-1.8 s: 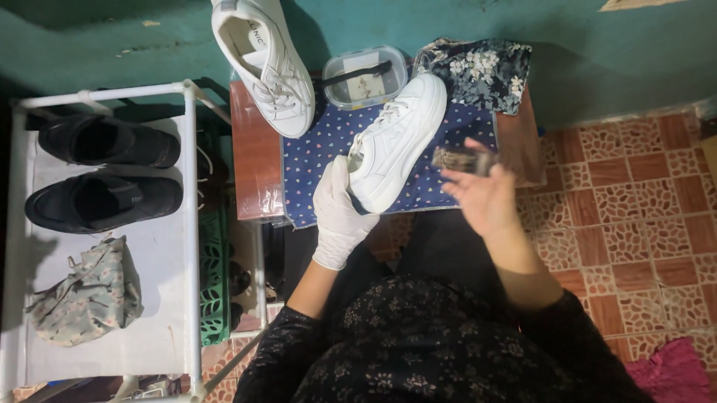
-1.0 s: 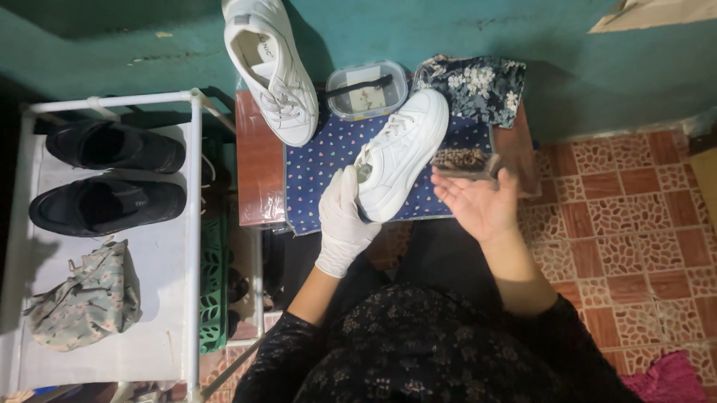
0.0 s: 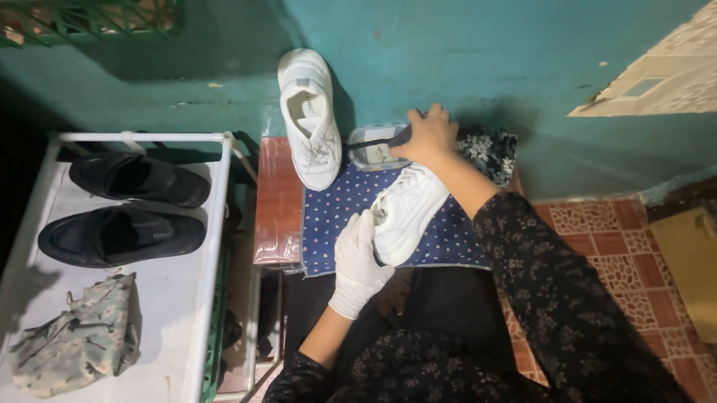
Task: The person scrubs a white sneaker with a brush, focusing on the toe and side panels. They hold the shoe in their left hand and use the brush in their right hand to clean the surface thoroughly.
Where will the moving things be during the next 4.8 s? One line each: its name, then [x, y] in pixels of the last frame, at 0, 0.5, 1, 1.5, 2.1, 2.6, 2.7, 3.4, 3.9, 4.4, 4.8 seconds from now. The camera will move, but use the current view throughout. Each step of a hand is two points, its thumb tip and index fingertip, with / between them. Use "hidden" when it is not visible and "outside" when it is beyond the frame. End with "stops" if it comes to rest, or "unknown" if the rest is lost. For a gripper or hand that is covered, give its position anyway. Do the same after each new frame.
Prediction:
dark shoe brush: [401, 137] [392, 144] [386, 147] [408, 125] [417, 133] [418, 135] [417, 136] [438, 167] [427, 224] [426, 221] [439, 219]
left hand: [390, 255]/[366, 213] [389, 252]/[364, 214] [387, 254]/[366, 213] [387, 251]/[366, 214] [387, 257]/[365, 216] [387, 253]/[364, 216] [389, 254]/[365, 217] [389, 256]/[366, 214] [405, 254]/[374, 213] [398, 253]/[376, 217] [393, 254]/[373, 213]
right hand: [385, 154]/[412, 119] [377, 161]/[399, 123] [379, 161]/[395, 125] [390, 133]/[418, 109] [400, 143]/[428, 115] [400, 143]/[430, 117] [401, 145]/[429, 119] [429, 188]/[455, 144] [408, 248]/[444, 207] [407, 240]/[441, 200] [417, 241]/[456, 203]

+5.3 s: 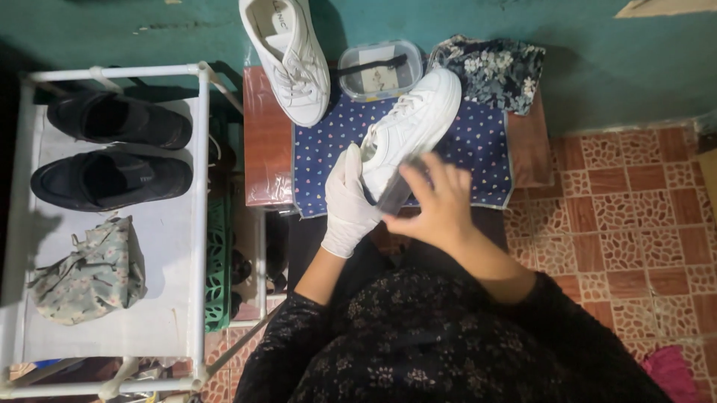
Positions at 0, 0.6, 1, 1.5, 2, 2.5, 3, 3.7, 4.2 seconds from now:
dark shoe brush: [400, 187] [406, 188] [428, 171] [419, 173] [416, 159] [399, 177] [407, 156] [394, 170] [406, 143]
right hand: [383, 215]/[402, 166] [391, 217]/[413, 173] [405, 202]/[427, 162] [397, 204]/[420, 166] [393, 186]/[426, 147] [380, 205]/[398, 166] [384, 179]/[414, 138] [379, 201]/[403, 154] [387, 174]/[422, 116]

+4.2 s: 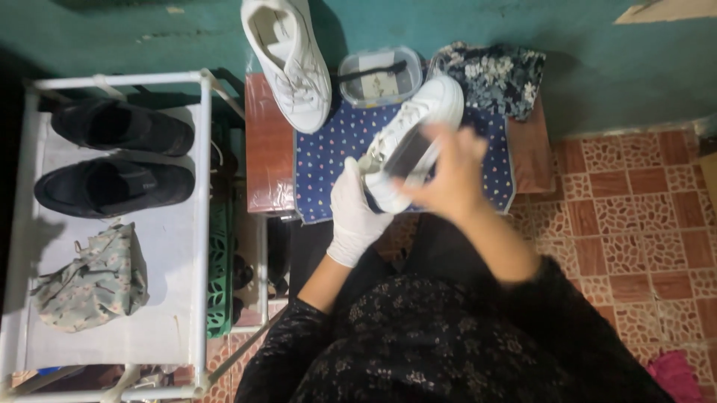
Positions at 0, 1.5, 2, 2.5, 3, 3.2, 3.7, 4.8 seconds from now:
white sneaker: [412, 128] [409, 151] [412, 143] [420, 150] [419, 150] [416, 148] [412, 139] [423, 159]
dark shoe brush: [408, 152] [434, 127] [433, 145] [461, 118] [472, 118] [463, 128] [417, 175] [459, 155]
left hand: [396, 197]/[352, 158] [391, 195]/[377, 167] [399, 187]/[384, 168] [398, 193]/[388, 169] [403, 199]/[384, 168] [403, 197]/[379, 161] [409, 200]/[347, 155] [459, 175]/[388, 125]
right hand: [389, 182]/[423, 126] [411, 156]/[456, 91] [408, 176]/[448, 111] [437, 139]/[487, 87] [452, 146]/[513, 93] [440, 153]/[491, 104] [393, 200]/[425, 152] [432, 190]/[508, 116]

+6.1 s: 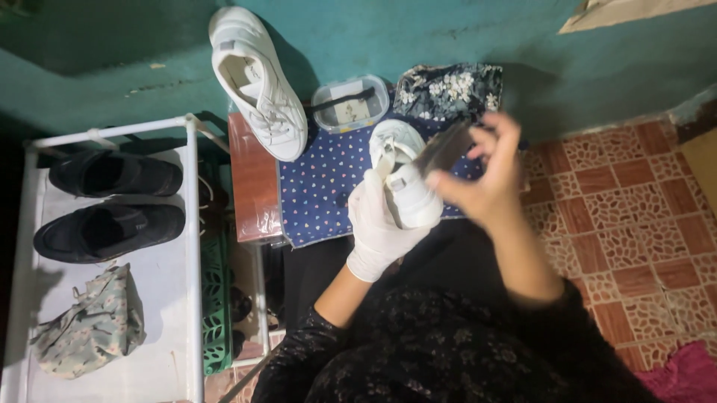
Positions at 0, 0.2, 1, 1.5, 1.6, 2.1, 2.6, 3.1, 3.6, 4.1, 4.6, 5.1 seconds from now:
white sneaker: [406, 176] [407, 171] [414, 159] [415, 164] [417, 164] [430, 162] [425, 157] [389, 162] [387, 166] [388, 175] [384, 177] [380, 176]
dark shoe brush: [446, 149] [453, 138] [461, 131] [469, 128] [473, 129] [484, 126] [479, 125] [436, 149] [421, 171] [439, 159] [432, 167] [435, 159]
left hand: [433, 191]/[369, 159] [425, 181]/[367, 161] [453, 170]/[384, 127] [445, 175]/[406, 110] [450, 194]/[415, 115] [469, 183]/[448, 126] [446, 183]/[408, 129] [439, 184]/[360, 141] [429, 186]/[354, 146] [431, 194]/[360, 150] [428, 194]/[361, 152] [422, 191]/[354, 156]
right hand: [426, 176]/[486, 113] [438, 166]/[501, 106] [434, 157]/[502, 101] [446, 152]/[518, 100] [451, 158]/[525, 102] [459, 153]/[534, 101] [455, 151]/[528, 103] [417, 183]/[477, 112] [405, 213]/[461, 142] [424, 186]/[483, 124] [416, 205]/[446, 149] [420, 196]/[448, 142]

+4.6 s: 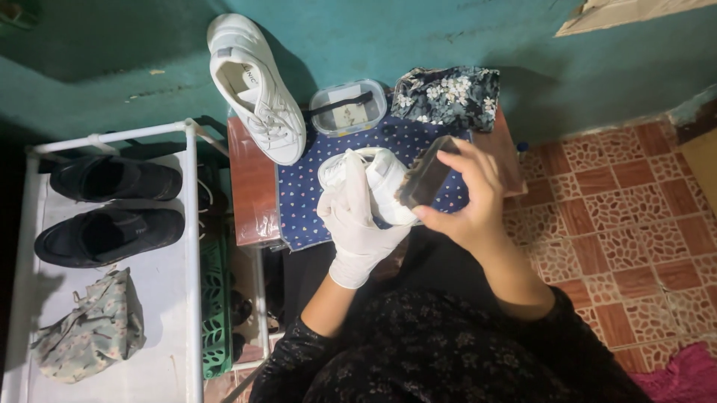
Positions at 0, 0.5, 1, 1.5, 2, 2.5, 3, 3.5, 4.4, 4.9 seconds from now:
white sneaker: [380, 184] [375, 182] [375, 181] [366, 183] [367, 184] [367, 186] [369, 186] [364, 184] [370, 191] [366, 184]
dark shoe brush: [427, 174] [430, 165] [435, 163] [421, 189] [419, 188] [429, 171] [425, 178] [406, 195] [420, 165] [410, 179]
left hand: [424, 199]/[356, 159] [418, 197]/[349, 163] [409, 193]/[344, 158] [396, 190]/[328, 160] [397, 196]/[337, 167] [391, 195]/[332, 167] [411, 209]/[347, 169] [408, 221]/[341, 177] [409, 227]/[345, 177] [415, 224]/[348, 175]
right hand: [412, 211]/[441, 155] [415, 202]/[444, 148] [422, 191]/[451, 147] [409, 234]/[432, 180] [400, 230]/[425, 175] [421, 202]/[442, 157] [405, 217]/[431, 169] [390, 241]/[415, 181] [404, 198]/[432, 149] [390, 220]/[413, 165]

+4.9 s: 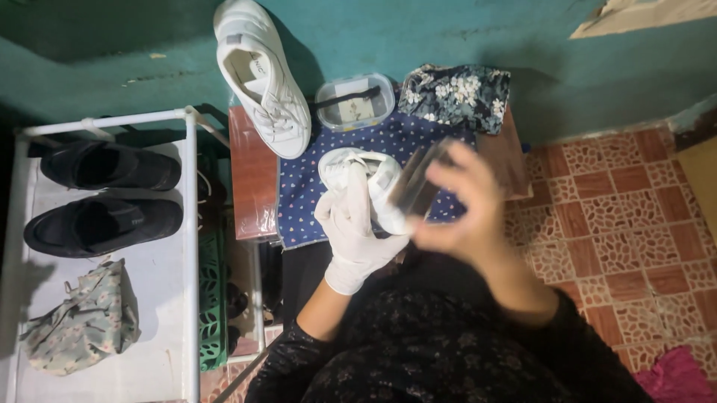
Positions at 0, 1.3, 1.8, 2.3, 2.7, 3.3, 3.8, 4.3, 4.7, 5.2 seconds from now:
white sneaker: [374, 185] [380, 181] [382, 187] [369, 189] [366, 189] [351, 201] [333, 198] [340, 206] [346, 205] [359, 191]
dark shoe brush: [420, 181] [424, 186] [444, 172] [437, 184] [431, 189] [409, 195] [392, 193] [390, 210] [397, 195] [415, 206]
left hand: [422, 227]/[356, 176] [428, 224]/[359, 164] [411, 214]/[351, 168] [404, 215]/[330, 170] [402, 212]/[329, 173] [369, 217]/[307, 191] [362, 244]/[276, 193] [374, 262]/[298, 198] [373, 240]/[300, 198] [396, 232]/[327, 169]
right hand: [397, 222]/[423, 168] [399, 233]/[436, 160] [432, 207]/[474, 142] [425, 219]/[468, 153] [415, 233]/[459, 160] [404, 230]/[436, 165] [387, 230]/[420, 160] [387, 252]/[416, 170] [391, 229]/[425, 162] [389, 244]/[434, 188]

